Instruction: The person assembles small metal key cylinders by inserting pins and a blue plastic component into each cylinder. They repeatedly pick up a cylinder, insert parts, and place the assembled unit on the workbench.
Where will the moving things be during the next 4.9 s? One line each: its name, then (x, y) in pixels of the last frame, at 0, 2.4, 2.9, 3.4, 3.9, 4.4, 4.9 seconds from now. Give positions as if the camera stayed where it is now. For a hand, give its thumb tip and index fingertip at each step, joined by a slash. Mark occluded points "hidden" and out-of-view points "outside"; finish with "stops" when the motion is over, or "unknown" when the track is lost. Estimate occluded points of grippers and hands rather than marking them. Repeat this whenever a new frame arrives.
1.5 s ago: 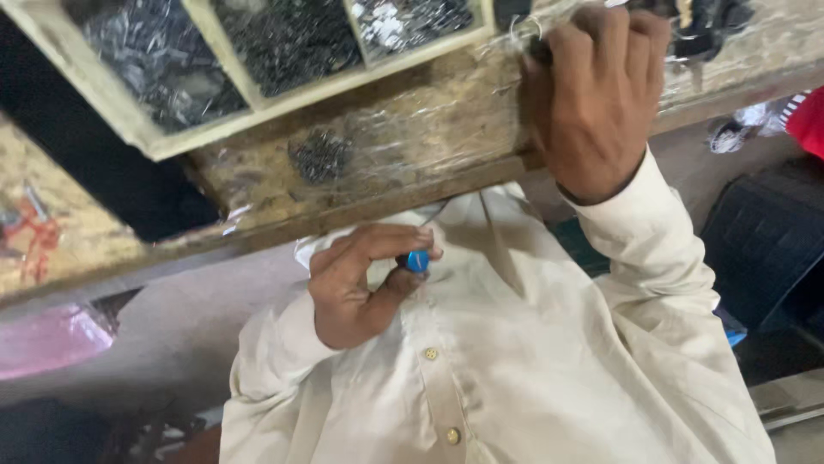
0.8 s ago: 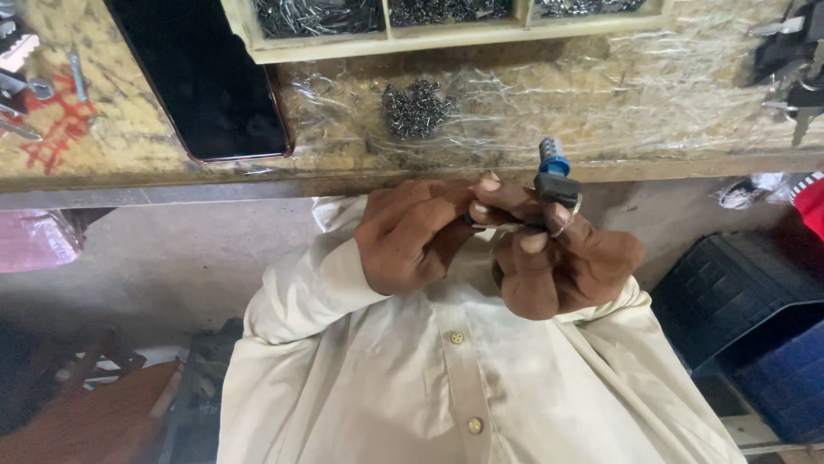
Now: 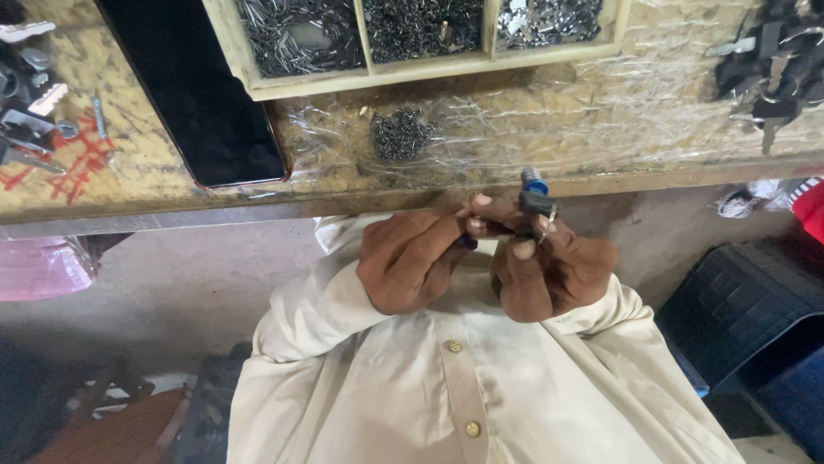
small metal lock core: hidden hidden hidden hidden (435, 237) (427, 258) (447, 260)
left hand: (464, 235)/(460, 217) (465, 250)/(453, 186) (465, 241)/(457, 185) (465, 256)/(461, 200) (434, 253)/(439, 247) (420, 260)/(410, 244) (432, 262)/(432, 253)

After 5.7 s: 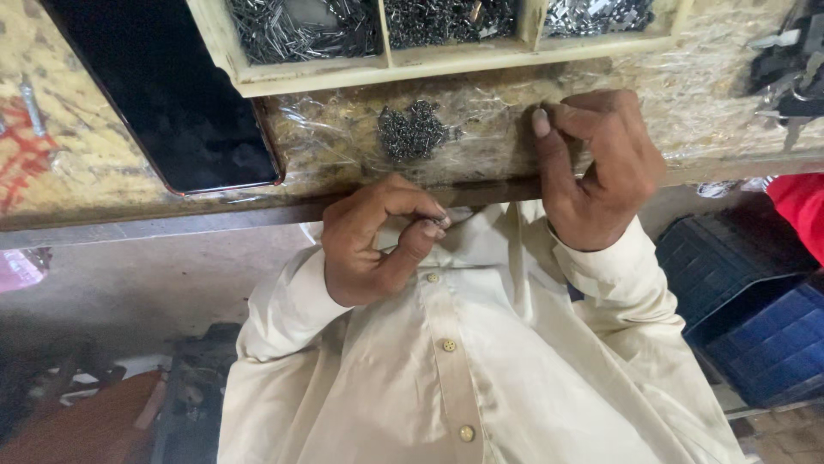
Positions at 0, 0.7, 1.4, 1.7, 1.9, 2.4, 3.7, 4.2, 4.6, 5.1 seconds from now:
small metal lock core: (436, 222) (426, 224) (432, 221) (436, 222) (424, 229) (467, 220) (442, 210) (440, 203) (451, 210) (439, 212)
left hand: (430, 221)/(429, 211) (418, 224)/(425, 215) (421, 221)/(432, 212) (430, 223)/(434, 213) (423, 227)/(430, 218) (461, 226)/(458, 215) (431, 217)/(429, 202) (434, 212)/(434, 202) (442, 221)/(442, 208) (434, 222)/(436, 211)
right hand: (527, 108)/(542, 111) (501, 131)/(512, 141) (509, 130)/(523, 130) (511, 113)/(524, 109) (503, 163)/(505, 159) (503, 214)/(496, 209) (394, 24)/(366, 9) (397, 12)/outside unknown

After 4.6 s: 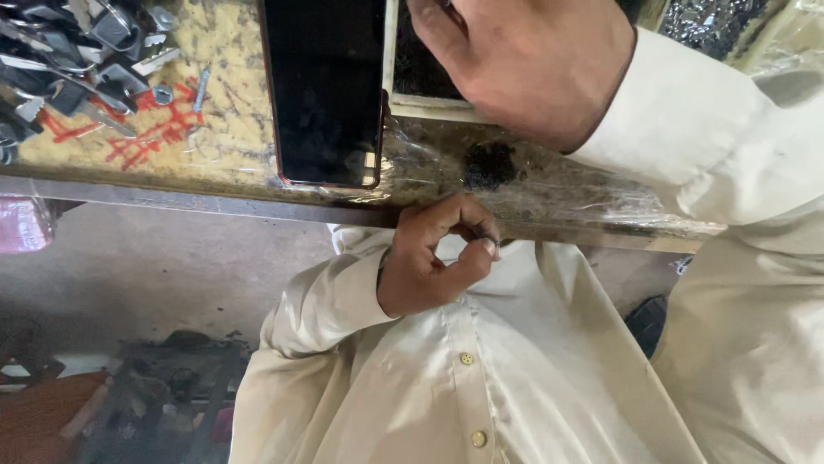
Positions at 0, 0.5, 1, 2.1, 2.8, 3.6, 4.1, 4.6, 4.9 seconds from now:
small metal lock core: (493, 242) (481, 243) (485, 244) (507, 251) (473, 242) (505, 259) (509, 262) (510, 265) (486, 263)
left hand: (484, 250)/(485, 240) (475, 251)/(478, 242) (479, 252)/(482, 240) (497, 252)/(499, 249) (472, 244)/(478, 238) (494, 262)/(500, 256) (499, 267)/(496, 260) (501, 270)/(498, 265) (481, 261)/(487, 258)

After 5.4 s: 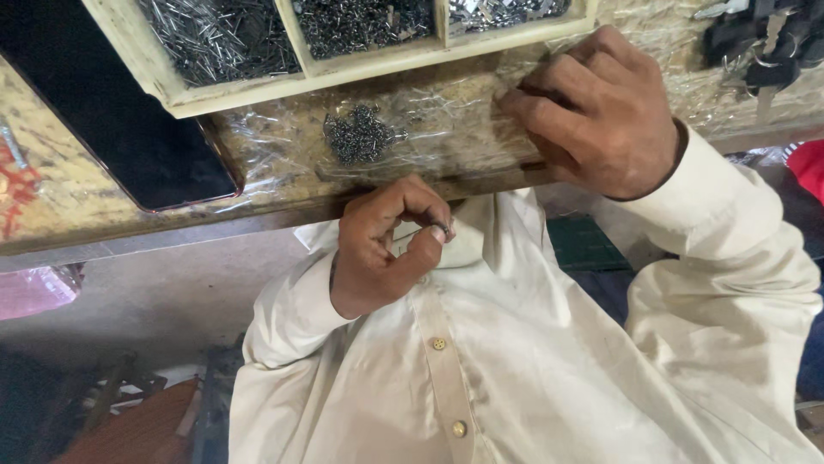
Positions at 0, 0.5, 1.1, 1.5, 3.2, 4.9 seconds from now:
small metal lock core: (440, 228) (407, 228) (437, 226) (442, 227) (424, 224) hidden
silver metal cylinder sleeve: hidden hidden hidden hidden outside (398, 272)
left hand: (435, 233)/(438, 226) (411, 224)/(416, 216) (429, 232)/(429, 230) (437, 233)/(436, 223) (419, 231)/(423, 220) (394, 269)/(404, 251)
right hand: (537, 118)/(515, 101) (483, 205)/(487, 200) (472, 229)/(475, 220) (477, 226)/(483, 218) (380, 78)/(319, 60) (499, 79)/outside

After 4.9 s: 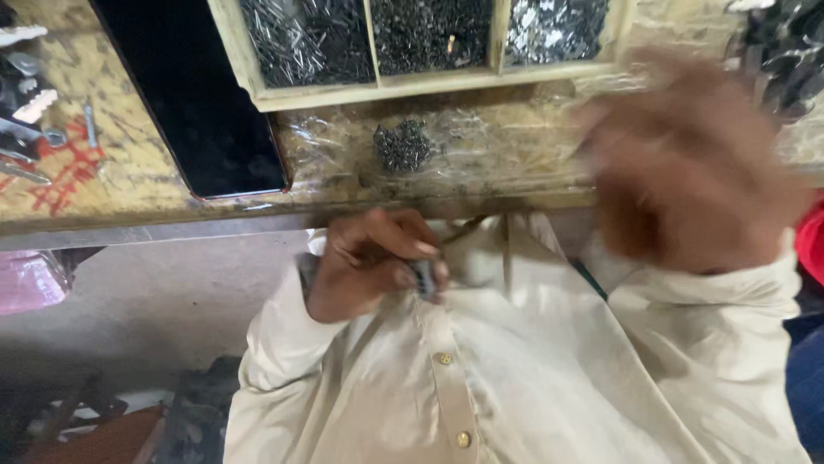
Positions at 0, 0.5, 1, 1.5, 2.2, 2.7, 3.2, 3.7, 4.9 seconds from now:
silver metal cylinder sleeve: (425, 277) (473, 261) (451, 237) (429, 213) (436, 233) (458, 254) (462, 250) hidden hidden
blue plastic cap: hidden hidden (573, 21) (469, 207) (454, 225) (476, 256) (474, 256) (444, 234) hidden
left hand: (420, 275)/(434, 257) (467, 259)/(473, 258) (451, 245)/(451, 241) (436, 225)/(426, 219) (427, 231)/(428, 214) (455, 265)/(468, 234) (469, 262)/(476, 242) (445, 237)/(438, 215) (461, 250)/(444, 197)

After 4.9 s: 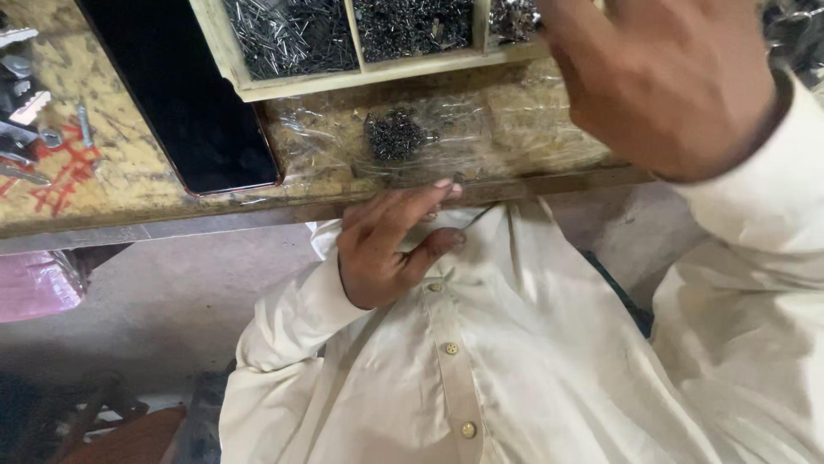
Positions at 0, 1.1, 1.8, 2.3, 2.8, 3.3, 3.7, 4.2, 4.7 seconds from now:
small metal lock core: hidden (459, 207) (449, 209) (430, 231) (444, 216) (456, 227) (469, 225) (438, 232) (446, 191)
left hand: (460, 241)/(440, 187) (460, 212)/(450, 205) (452, 212)/(443, 196) (424, 235)/(428, 230) (443, 218)/(444, 209) (452, 235)/(447, 223) (463, 233)/(459, 224) (434, 233)/(431, 224) (446, 202)/(442, 186)

